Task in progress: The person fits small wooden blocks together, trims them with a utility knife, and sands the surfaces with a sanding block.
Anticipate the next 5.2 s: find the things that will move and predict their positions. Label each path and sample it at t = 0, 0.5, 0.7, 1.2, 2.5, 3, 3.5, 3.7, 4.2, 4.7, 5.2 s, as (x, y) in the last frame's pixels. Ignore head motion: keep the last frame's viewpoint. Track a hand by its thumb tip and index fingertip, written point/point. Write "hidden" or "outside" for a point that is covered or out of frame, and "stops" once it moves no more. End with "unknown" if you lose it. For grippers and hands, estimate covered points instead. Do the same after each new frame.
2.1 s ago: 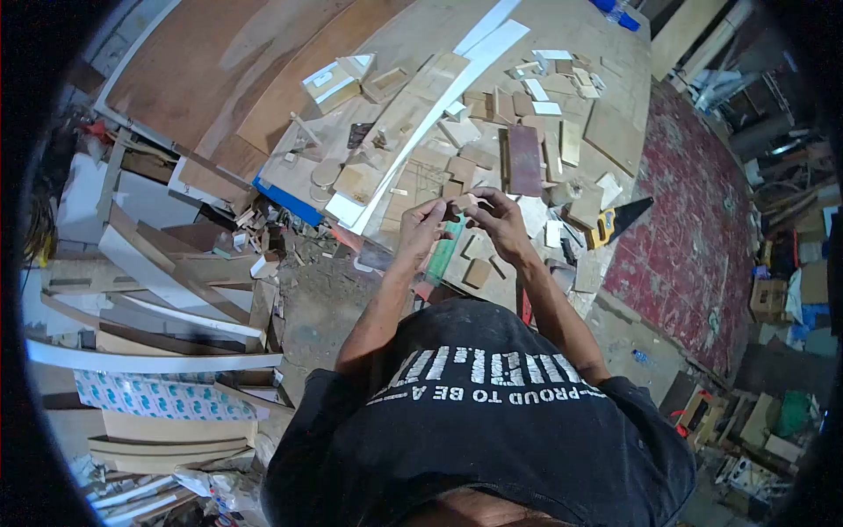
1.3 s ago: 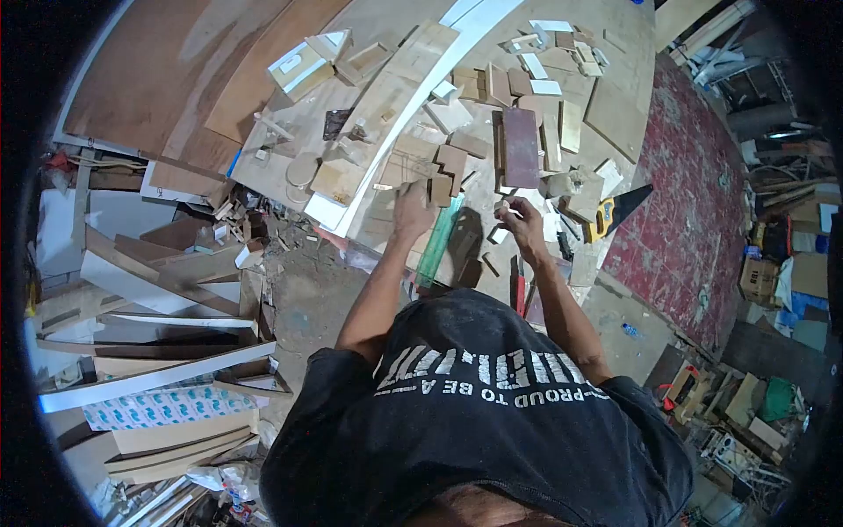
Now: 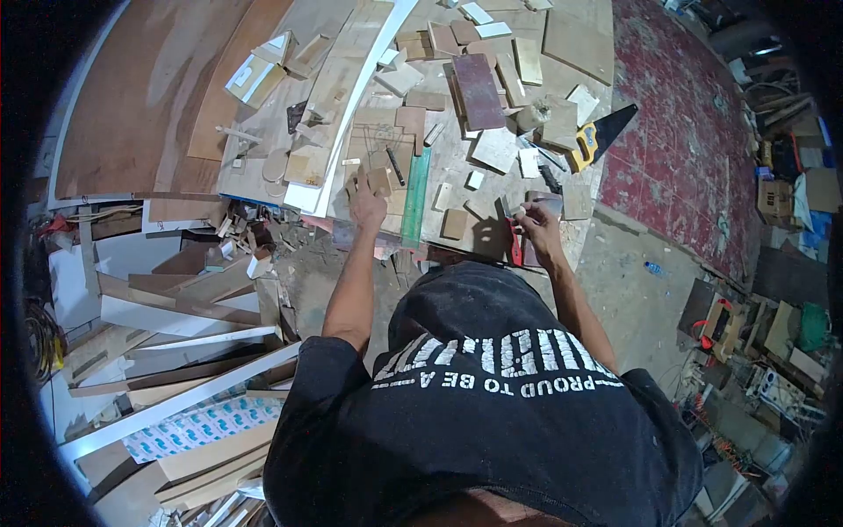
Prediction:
small rounded wooden block: (519, 213) (539, 225) (544, 221) (512, 221) (511, 190) (542, 201) (545, 208) (543, 206) (525, 198) (533, 177) hidden
square brown plywood block: (453, 224) (453, 224) (453, 224) (453, 224) (453, 224) (453, 224) (450, 217) (434, 210) (441, 197) (490, 198) (500, 224)
narrow pale wooden block: (443, 196) (445, 193) (435, 184) (366, 191) (306, 167) stops
left hand: (377, 189)/(361, 167) (449, 200)/(436, 191) (444, 194)/(437, 188) (378, 191)/(370, 188) (409, 194)/(369, 164) (420, 225)/(398, 205) (459, 225)/(439, 213) (447, 214)/(436, 211) (453, 206)/(410, 179) (492, 218)/(438, 158) (497, 243)/(451, 164)
right hand: (519, 213)/(520, 207) (540, 226)/(540, 220) (545, 222)/(545, 216) (511, 220)/(509, 213) (517, 193)/(513, 183) (543, 199)/(539, 191) (547, 206)/(541, 198) (543, 202)/(537, 194) (527, 202)/(522, 190) (536, 174)/(529, 180) (495, 219)/(480, 195)

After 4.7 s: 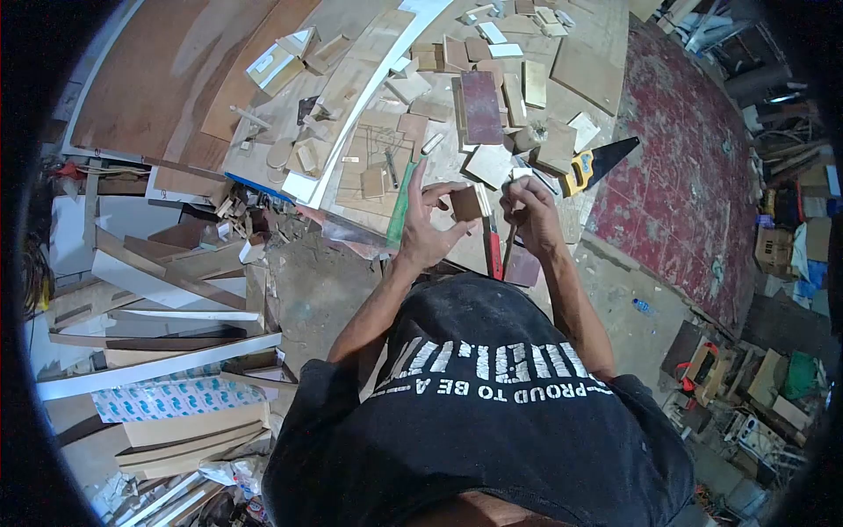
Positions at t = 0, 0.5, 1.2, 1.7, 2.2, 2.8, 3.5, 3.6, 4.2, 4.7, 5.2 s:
small rounded wooden block: (515, 188) hidden hidden (517, 179) (510, 177) (503, 176) (497, 177) (496, 178) (497, 185) (487, 186) (479, 179)
square brown plywood block: (469, 203) (473, 227) (458, 234) (451, 208) (452, 199) (471, 205) (481, 202) (480, 203) (482, 210) (474, 212) (459, 210)
left hand: (470, 223)/(424, 160) (469, 246)/(431, 163) (468, 248)/(447, 177) (463, 229)/(442, 179) (468, 220)/(447, 174) (483, 226)/(467, 177) (490, 227)/(476, 179) (490, 228)/(476, 180) (491, 231)/(476, 185) (487, 233)/(469, 188) (476, 230)/(452, 186)
right hand: (518, 185)/(511, 191) (467, 220)/(454, 195) (469, 225)/(470, 216) (513, 183)/(511, 167) (512, 189)/(508, 158) (509, 186)/(506, 163) (503, 189)/(501, 160) (502, 190)/(500, 160) (501, 198)/(498, 171) (493, 197)/(488, 170) (489, 190)/(486, 160)

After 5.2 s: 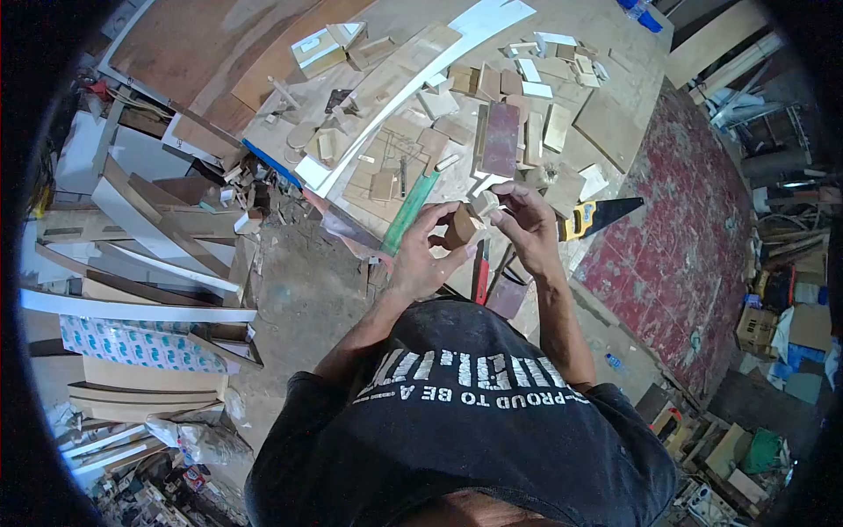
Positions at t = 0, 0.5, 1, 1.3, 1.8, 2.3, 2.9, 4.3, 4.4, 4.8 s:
small rounded wooden block: (485, 203) (487, 209) (484, 206) (475, 203) (479, 192) (492, 190) (501, 205) (527, 196) stops
square brown plywood block: (460, 228) (465, 230) (467, 234) (460, 234) (466, 223) (465, 222) (476, 235) (507, 228) stops
left hand: (471, 250)/(459, 205) (477, 252)/(466, 203) (478, 236)/(469, 205) (463, 229)/(457, 202) (463, 206)/(474, 191) (462, 193)/(485, 201) (473, 200)/(503, 220) (504, 200)/(519, 197) (506, 199)/(519, 194) (511, 202)/(525, 199)
right hand: (492, 216)/(495, 188) (495, 221)/(494, 196) (491, 212)/(489, 193) (481, 213)/(477, 188) (495, 200)/(487, 177) (502, 194)/(499, 176) (519, 206)/(509, 189) (535, 207)/(537, 186) stops

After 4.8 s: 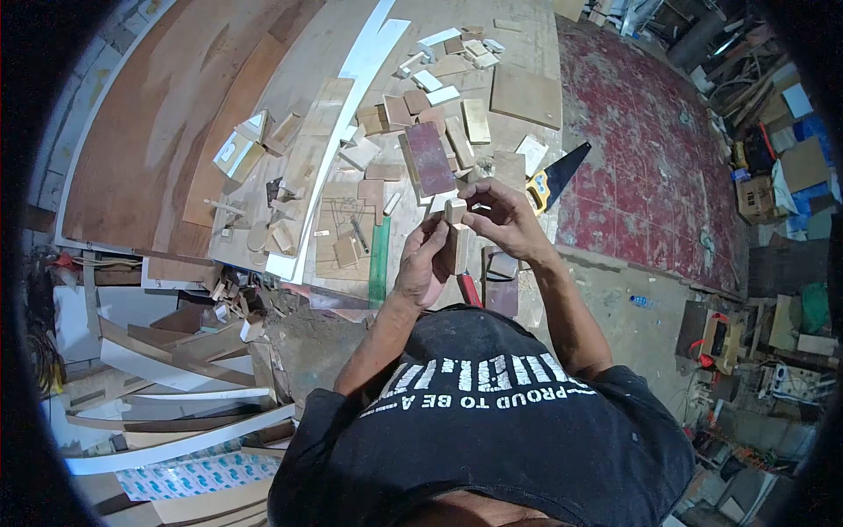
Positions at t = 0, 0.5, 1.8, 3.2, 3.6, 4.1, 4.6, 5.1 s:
small rounded wooden block: (456, 211) (465, 214) (474, 236) hidden hidden (525, 198) hidden hidden
square brown plywood block: (453, 248) (457, 248) (446, 254) (455, 266) (457, 263) (459, 259) (466, 268) (476, 288)
left hand: (442, 225)/(455, 214) (458, 233)/(458, 219) (471, 256)/(461, 236) (470, 269)/(425, 203) (462, 275)/(435, 207) (467, 266)/(417, 204) (473, 273)/(427, 209) (479, 293)/(436, 218)
right hand: (465, 221)/(463, 196) (476, 224)/(472, 202) (484, 251)/(480, 227) (468, 257)/(460, 246) (464, 266)/(468, 250) (517, 200)/(518, 210) (463, 251)/(468, 244) (482, 262)/(459, 257)

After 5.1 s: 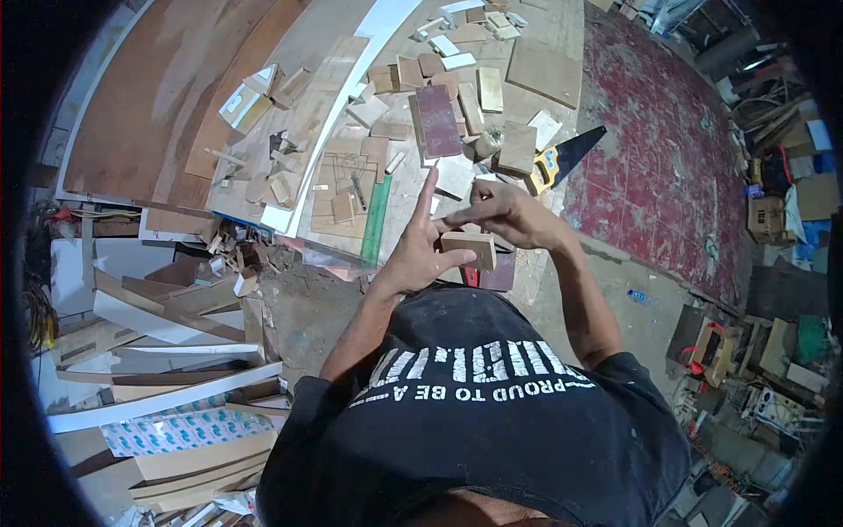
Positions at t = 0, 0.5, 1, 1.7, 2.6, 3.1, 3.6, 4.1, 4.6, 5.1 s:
small rounded wooden block: hidden hidden hidden (467, 221) (450, 219) (460, 227) (455, 235) (437, 236) (428, 225) (463, 221)
square brown plywood block: (469, 250) (461, 263) (460, 272) (424, 248) (434, 247) (446, 250) (444, 260) (426, 260) (414, 250) (388, 247)
left hand: (471, 256)/(434, 173) (465, 272)/(441, 173) (457, 278)/(449, 199) (427, 249)/(429, 229) (440, 238)/(444, 226) (456, 241)/(459, 230) (451, 245)/(456, 241) (429, 250)/(434, 241) (420, 238)/(427, 229) (390, 239)/(390, 232)
right hand: (478, 223)/(454, 216) (473, 242)/(449, 225) (478, 254)/(460, 241) (459, 222)/(459, 209) (456, 227)/(454, 206) (468, 237)/(469, 222) (461, 244)/(463, 229) (440, 247)/(442, 229) (431, 232)/(434, 218) (462, 221)/(464, 212)

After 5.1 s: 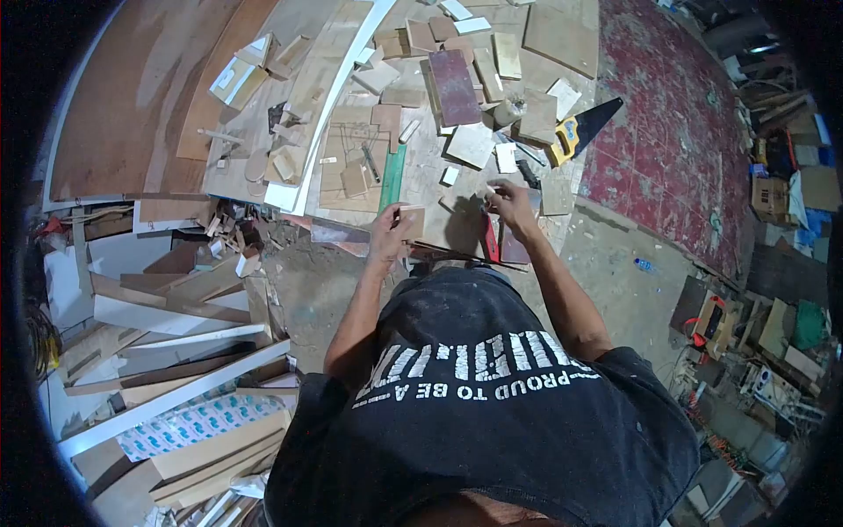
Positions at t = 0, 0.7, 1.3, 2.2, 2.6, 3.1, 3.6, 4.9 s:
small rounded wooden block: (486, 192) (472, 190) (461, 187) stops
square brown plywood block: (410, 223) (331, 246) (379, 237) (399, 252) (393, 297) (401, 239) (444, 219) (440, 248)
red utility knife: (490, 237) (482, 228) (475, 220) (514, 208) (504, 206) (494, 218) stops
left hand: (413, 215)/(411, 207) (330, 243)/(326, 234) (379, 234)/(378, 224) (397, 250)/(393, 240) (395, 296)/(387, 288) (402, 242)/(395, 228) (445, 230)/(441, 211) (450, 250)/(444, 236)
right hand: (487, 194)/(487, 184) (443, 204)/(442, 190) (486, 249)/(496, 234) (499, 219)/(503, 217) (492, 200)/(495, 198) (461, 172)/(462, 166) (482, 200)/(471, 192) (518, 201)/(518, 198)

